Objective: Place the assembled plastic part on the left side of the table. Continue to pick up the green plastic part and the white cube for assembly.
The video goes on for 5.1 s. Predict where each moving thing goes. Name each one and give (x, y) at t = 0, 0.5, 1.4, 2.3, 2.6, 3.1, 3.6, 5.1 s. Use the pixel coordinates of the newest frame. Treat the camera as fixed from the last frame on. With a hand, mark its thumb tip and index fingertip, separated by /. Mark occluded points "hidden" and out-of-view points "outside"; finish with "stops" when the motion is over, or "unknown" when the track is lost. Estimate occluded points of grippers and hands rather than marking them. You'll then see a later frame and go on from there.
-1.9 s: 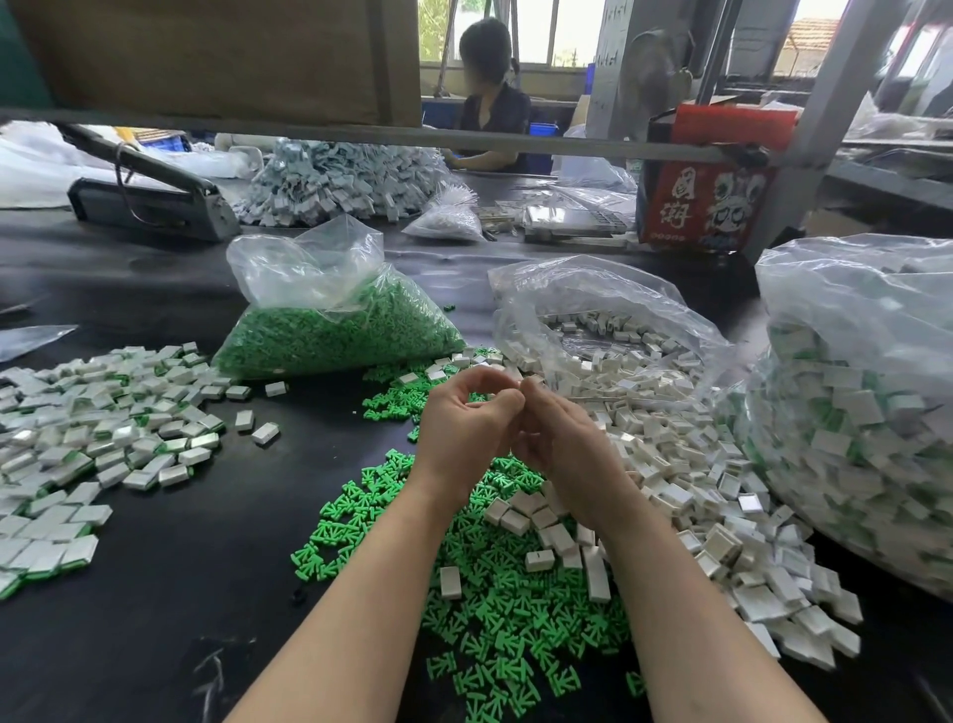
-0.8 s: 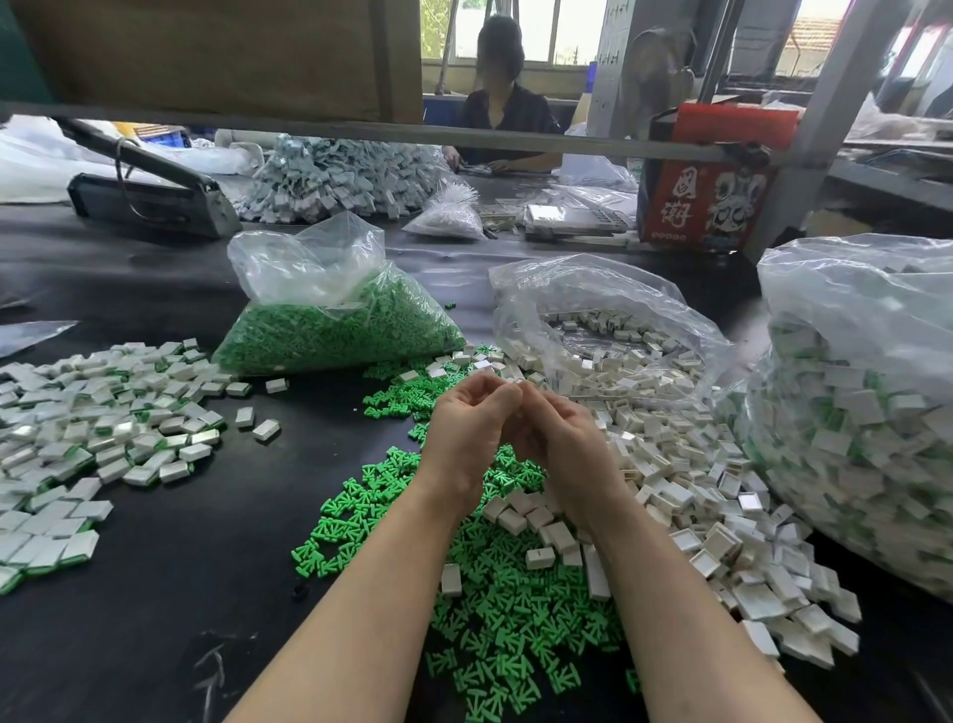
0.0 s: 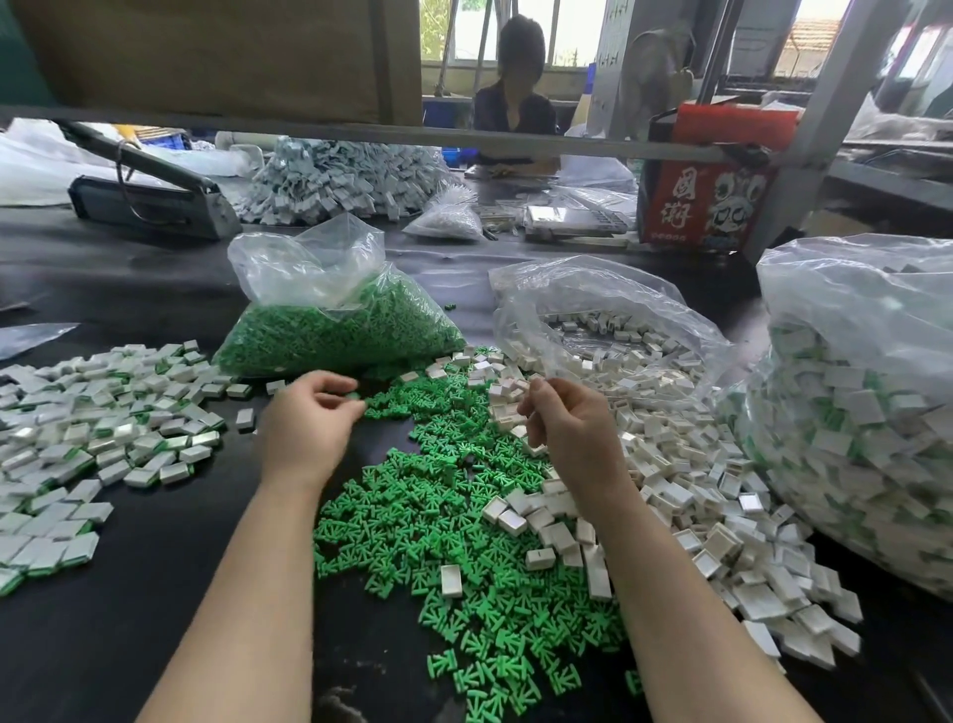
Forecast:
left hand: (365, 401)/(358, 388) (288, 416)/(274, 402) (479, 394)/(482, 391) (464, 387)/(479, 379) (478, 390)/(488, 385) (484, 403)/(493, 389) (489, 386)/(488, 388) (499, 391)/(498, 391)
right hand: (537, 382)/(522, 412) (527, 419)/(535, 423) (480, 461)/(498, 449) (485, 447)/(493, 441) (506, 417)/(506, 423) (509, 408)/(496, 390) (508, 395)/(500, 388) (521, 381)/(517, 382)

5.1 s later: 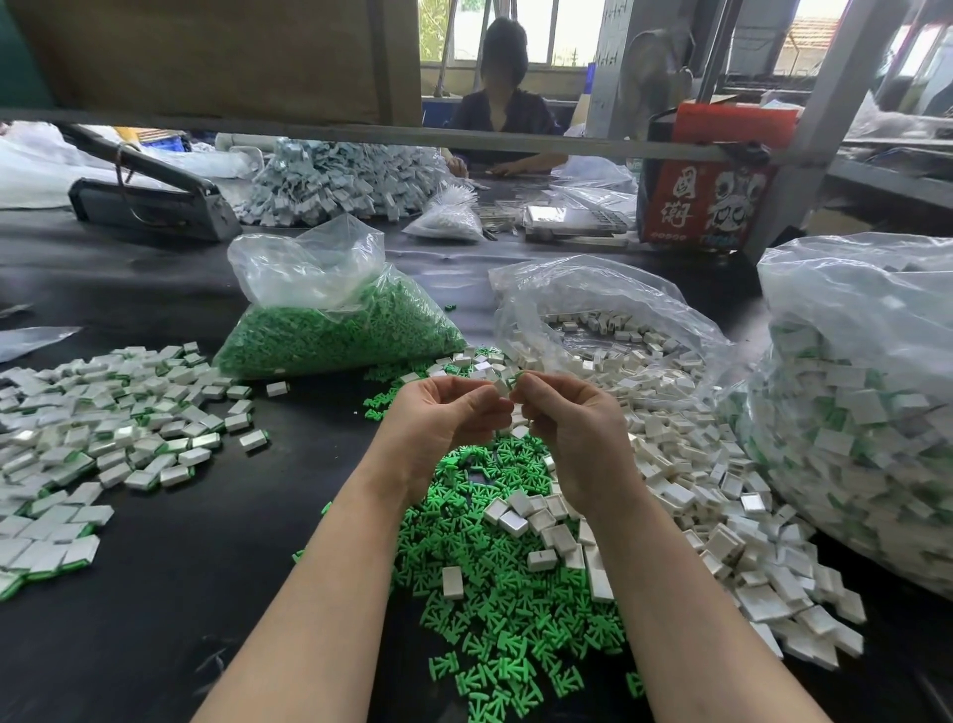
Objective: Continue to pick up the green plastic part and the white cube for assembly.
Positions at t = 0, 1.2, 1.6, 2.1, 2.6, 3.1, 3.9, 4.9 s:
white cube housing: (499, 391) (495, 393) (497, 399) (500, 406) (507, 398) (512, 399) (515, 399) (523, 403)
left hand: (499, 391)/(498, 391) (494, 389)/(497, 384) (492, 397)/(493, 398) (492, 407)/(499, 432) (502, 397)/(512, 431) (508, 405)/(522, 427) stops
right hand: (522, 381)/(517, 383) (510, 394)/(506, 386) (509, 395)/(504, 417) (512, 397)/(511, 431) (517, 393)/(510, 429) (520, 394)/(507, 427) (523, 401)/(514, 424) (537, 392)/(522, 422)

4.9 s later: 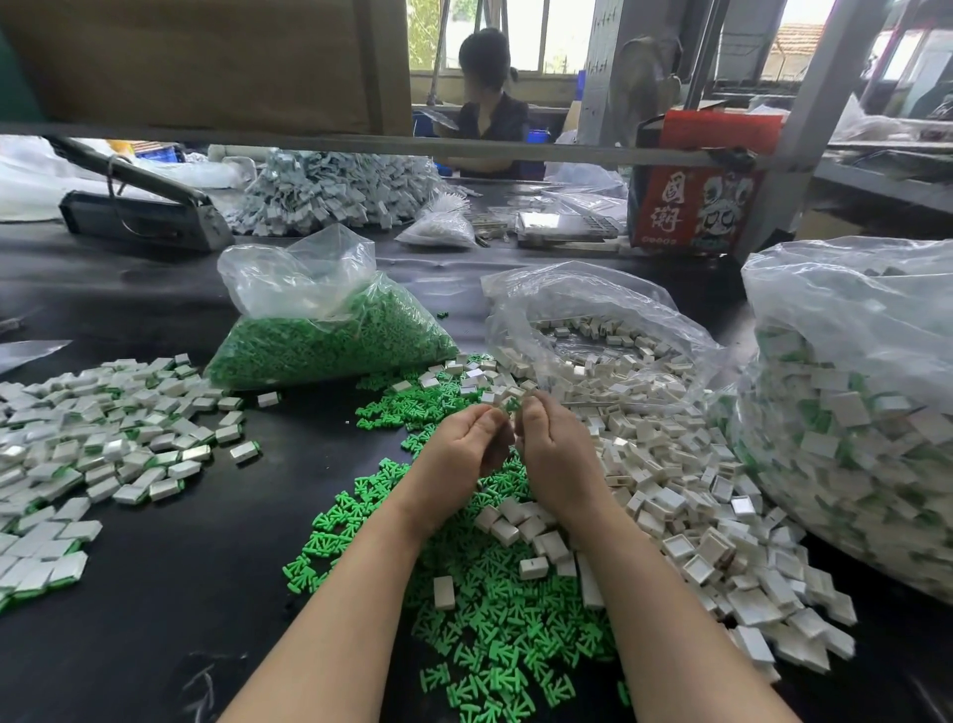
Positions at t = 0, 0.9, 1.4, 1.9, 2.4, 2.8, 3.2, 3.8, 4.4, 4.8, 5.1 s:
white cube housing: (514, 410) (506, 408) (501, 420) stops
left hand: (502, 412)/(514, 440) (503, 416)/(517, 441) (501, 418)/(515, 437) (502, 425)/(515, 437) (500, 427)/(505, 454) (497, 423)/(509, 446) (500, 424)/(504, 451) (500, 422)/(495, 454) (500, 433)/(493, 463) (499, 433)/(515, 451) (507, 433)/(520, 443)
right hand: (527, 399)/(513, 429) (513, 404)/(500, 428) (505, 421)/(504, 451) (503, 435)/(511, 456) (503, 434)/(511, 460) (506, 430)/(499, 452) (508, 418)/(504, 443) (509, 421)/(523, 452) (503, 430)/(506, 468) (501, 428)/(493, 464) (500, 421)/(494, 463)

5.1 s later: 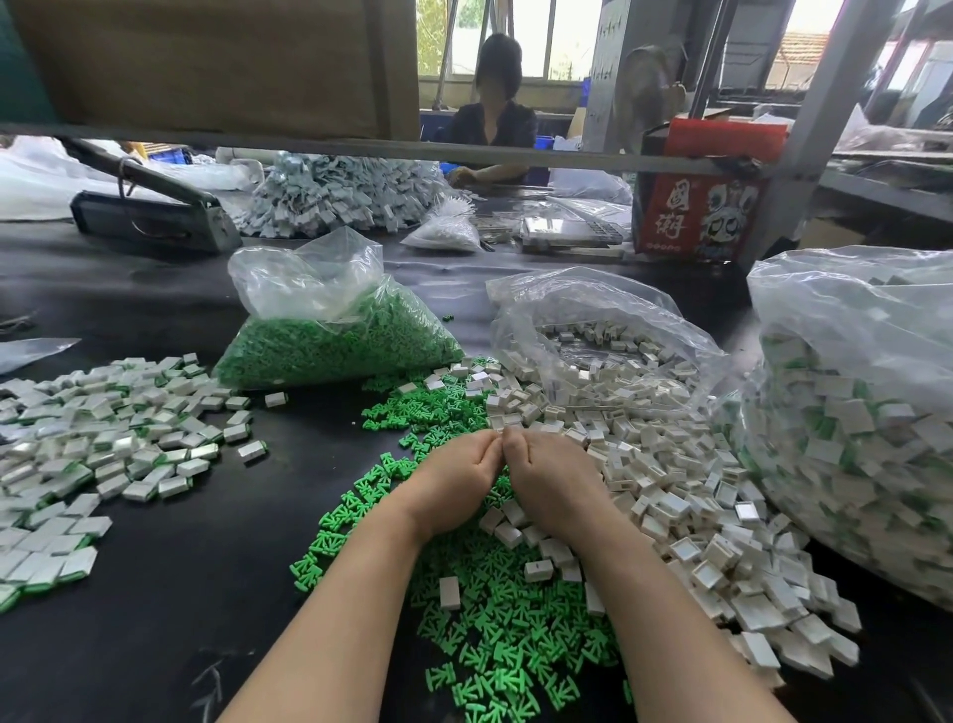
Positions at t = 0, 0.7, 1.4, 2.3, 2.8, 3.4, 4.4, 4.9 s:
white cube housing: (507, 429) (508, 421) (501, 404) (509, 407) (506, 418) (505, 425) (503, 403) hidden
left hand: (513, 436)/(525, 447) (513, 429)/(537, 438) (504, 398)/(505, 436) (503, 410)/(504, 420) (500, 424)/(504, 449) (508, 434)/(517, 460) (506, 397)/(522, 413) (525, 398)/(537, 391)
right hand: (506, 424)/(499, 466) (513, 409)/(500, 451) (502, 409)/(501, 421) (519, 400)/(515, 411) (511, 415)/(512, 442) (502, 431)/(498, 457) (525, 408)/(495, 415) (528, 378)/(482, 407)

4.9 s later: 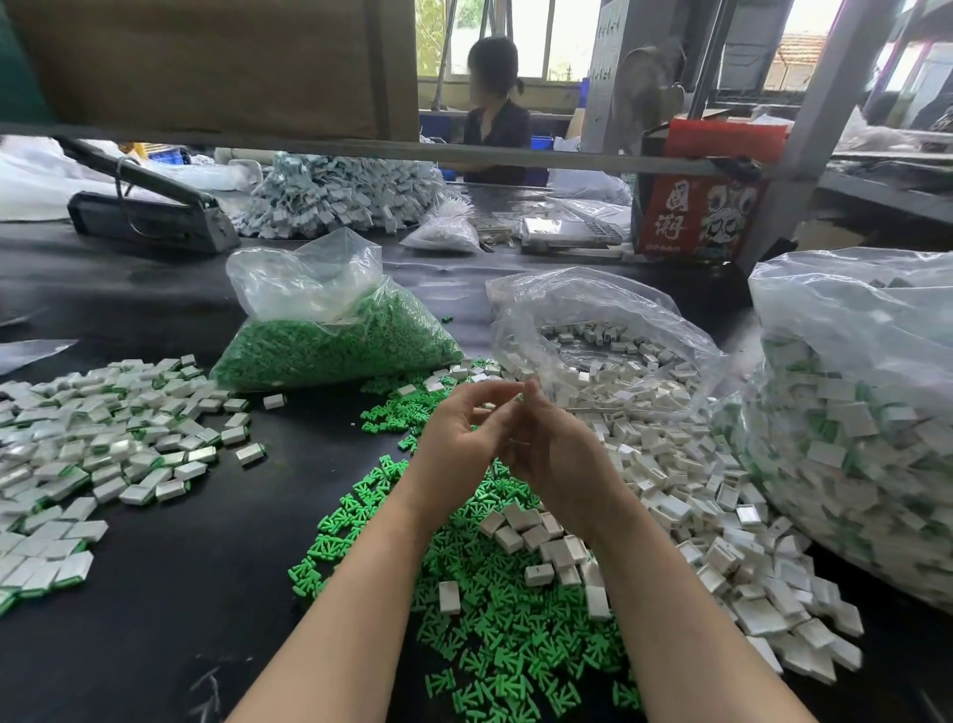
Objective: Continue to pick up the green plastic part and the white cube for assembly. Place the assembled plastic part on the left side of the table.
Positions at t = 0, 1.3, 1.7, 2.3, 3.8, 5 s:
left hand: (525, 401)/(537, 394) (527, 411)/(526, 416) (525, 413)/(523, 421) (528, 400)/(533, 399) (431, 403)/(433, 399) (466, 396)/(480, 398)
right hand: (527, 380)/(482, 410) (506, 412)/(482, 419) (501, 417)/(477, 423) (529, 394)/(495, 413) (539, 457)/(542, 450) (498, 469)/(502, 448)

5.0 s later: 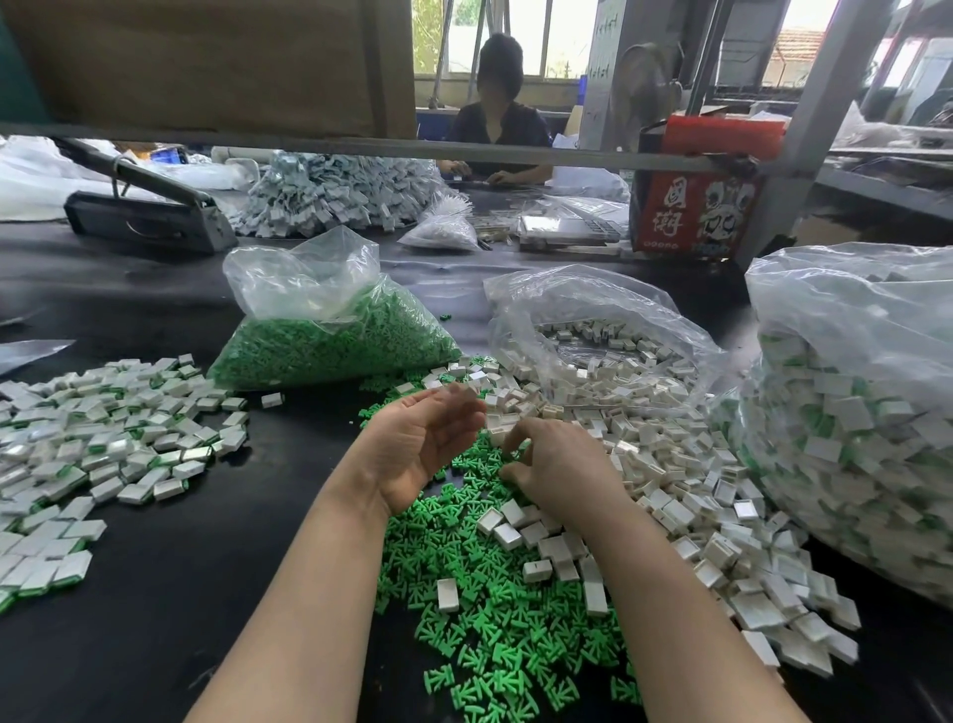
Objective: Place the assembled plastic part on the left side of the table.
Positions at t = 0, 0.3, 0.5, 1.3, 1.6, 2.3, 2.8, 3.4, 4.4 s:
white cube housing: hidden hidden hidden hidden (476, 389) (487, 392) (490, 392) (491, 400) (501, 411)
left hand: (462, 393)/(477, 395) (459, 393)/(474, 397) (467, 393)/(467, 396) (476, 398)/(462, 391) (488, 401)/(487, 389) (497, 400)/(489, 391) (493, 394)/(496, 384) (491, 400)/(494, 390) (500, 418)/(504, 441)
right hand: (495, 466)/(500, 445) (490, 464)/(488, 448) (491, 454)/(491, 448) (494, 443)/(491, 441) (514, 398)/(514, 381) (515, 400)/(516, 385) (512, 398)/(508, 388) (508, 397)/(504, 407) (506, 405)/(510, 440)

